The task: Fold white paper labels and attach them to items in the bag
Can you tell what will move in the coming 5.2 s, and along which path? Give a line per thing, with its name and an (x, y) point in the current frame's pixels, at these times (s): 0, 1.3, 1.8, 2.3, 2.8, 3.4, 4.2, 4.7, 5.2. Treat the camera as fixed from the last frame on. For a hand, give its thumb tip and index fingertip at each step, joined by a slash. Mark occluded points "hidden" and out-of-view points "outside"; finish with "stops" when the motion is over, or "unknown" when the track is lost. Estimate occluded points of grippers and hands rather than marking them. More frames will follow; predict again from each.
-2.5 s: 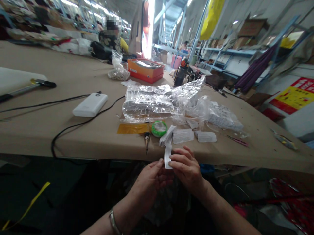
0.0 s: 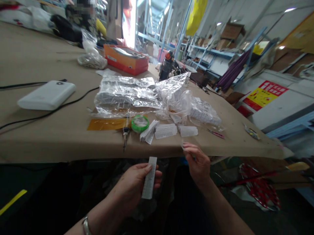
white printed paper labels: (149, 178) (147, 189) (145, 191) (139, 190) (131, 188) (123, 163) (123, 157) (124, 161) hidden
left hand: (156, 166)/(158, 167) (154, 172)/(158, 179) (153, 175)/(156, 183) (147, 173)/(150, 180) (137, 171)/(142, 177) (124, 162)/(129, 163) (122, 155)/(126, 158) (122, 160)/(125, 163) (128, 168)/(131, 169)
right hand: (186, 153)/(183, 152) (156, 181)/(146, 167) (151, 178)/(145, 166) (147, 175)/(144, 162) (140, 168)/(140, 169) (127, 159)/(126, 161) (127, 154)/(126, 157) (131, 161)/(130, 159) (152, 148)/(148, 144)

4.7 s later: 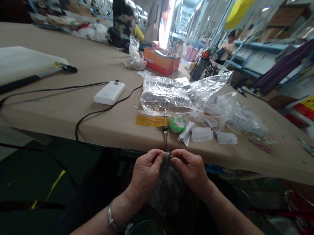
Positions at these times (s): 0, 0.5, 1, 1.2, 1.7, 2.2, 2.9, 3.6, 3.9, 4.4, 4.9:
white printed paper labels: hidden (187, 143) (182, 165) (179, 175) (185, 180) (187, 181) (185, 184) (186, 186) (185, 185) (183, 183) (186, 191)
left hand: (166, 156)/(167, 159) (168, 164)/(169, 165) (188, 159)/(188, 159) (186, 163)/(186, 163) (192, 167)/(194, 167) (191, 166)/(195, 168) (192, 168)/(193, 168) (191, 171)/(194, 173) (191, 172)/(193, 171) (189, 166)/(190, 169) (193, 174)/(198, 177)
right hand: (173, 158)/(171, 156) (190, 149)/(185, 145) (193, 175)/(188, 164) (196, 152)/(200, 138) (201, 169)/(196, 169) (190, 186)/(186, 188) (199, 179)/(197, 165) (229, 162)/(225, 157) (190, 192)/(183, 192) (187, 193)/(179, 191) (193, 170)/(190, 170)

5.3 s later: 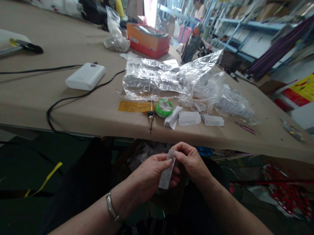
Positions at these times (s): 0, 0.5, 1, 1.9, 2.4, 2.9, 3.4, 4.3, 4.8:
white printed paper labels: (167, 170) (167, 176) (162, 170) (158, 164) (160, 171) (155, 172) (150, 150) (150, 139) (149, 138)
left hand: (176, 160)/(178, 164) (177, 165)/(177, 176) (172, 158)/(175, 164) (163, 152)/(167, 152) (168, 157)/(171, 162) (164, 158)/(165, 170) (156, 150)/(158, 159) (148, 137)/(151, 140) (148, 136)/(151, 139)
right hand: (172, 152)/(173, 155) (175, 169)/(168, 163) (168, 164)/(164, 149) (156, 183)/(167, 148) (170, 157)/(161, 145) (161, 161)/(152, 149) (152, 147)/(154, 148) (152, 137)/(152, 140) (153, 135)/(152, 137)

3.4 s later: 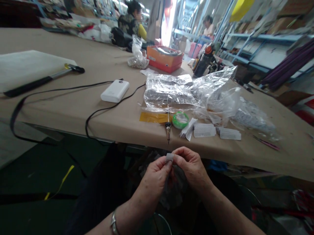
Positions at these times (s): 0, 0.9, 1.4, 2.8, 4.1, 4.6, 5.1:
white printed paper labels: (170, 159) (169, 148) (168, 147) hidden hidden hidden hidden
white printed paper labels: hidden hidden hidden (190, 151) (190, 171) (189, 172) (188, 175)
left hand: (176, 161)/(177, 170) (168, 147)/(170, 150) (167, 146)/(169, 149) (190, 147)/(193, 152) (196, 160)/(200, 160) (196, 161)/(196, 161) (196, 162)/(197, 163)
right hand: (173, 156)/(173, 158) (171, 147)/(170, 149) (171, 145)/(170, 147) (195, 164)/(190, 163) (194, 176)/(188, 179) (220, 147)/(230, 133) (233, 153)/(228, 149)

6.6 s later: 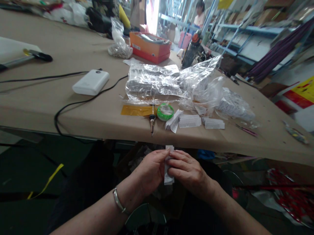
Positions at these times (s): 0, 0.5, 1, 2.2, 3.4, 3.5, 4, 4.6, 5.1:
white printed paper labels: (168, 166) (169, 168) (168, 176) (163, 156) (152, 140) (152, 140) (152, 140) hidden hidden
left hand: (172, 153)/(174, 154) (172, 153)/(178, 155) (178, 161)/(178, 168) (169, 154)/(169, 165) (149, 140)/(153, 143) (149, 140)/(153, 142) (150, 138)/(153, 142) (146, 149)/(149, 148) (164, 154)/(167, 158)
right hand: (173, 172)/(169, 174) (182, 161)/(180, 150) (172, 162)/(169, 149) (165, 153)/(167, 156) (154, 138)/(155, 141) (155, 138)/(155, 141) (155, 139)/(155, 142) (166, 118)/(166, 111) (178, 136)/(173, 133)

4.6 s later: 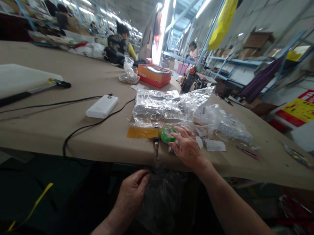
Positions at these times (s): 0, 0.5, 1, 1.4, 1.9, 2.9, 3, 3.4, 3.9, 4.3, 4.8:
white printed paper labels: hidden (179, 152) (178, 176) (176, 179) (182, 182) (179, 188) (176, 188) (174, 188) (176, 202) (177, 211) (173, 207)
left hand: (151, 175)/(154, 173) (169, 180)/(172, 185) (183, 168)/(184, 169) (180, 172)/(181, 172) (187, 175)/(188, 176) (187, 179)/(187, 178) (184, 179)/(185, 178) (181, 178)/(181, 178) (184, 187)/(187, 192) (187, 197)/(189, 206) (181, 192)/(184, 201)
right hand: (171, 142)/(170, 135) (182, 160)/(177, 157) (189, 178)/(183, 167) (192, 160)/(187, 157) (185, 195)/(180, 197) (185, 197)/(179, 197) (180, 197)/(174, 197) (179, 198)/(172, 197) (179, 182)/(181, 184) (185, 208)/(172, 190) (181, 192)/(175, 177)

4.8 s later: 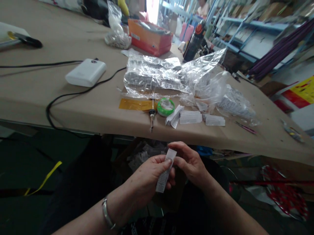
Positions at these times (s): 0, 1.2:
right hand: (174, 159)/(170, 147) (170, 162)/(165, 153)

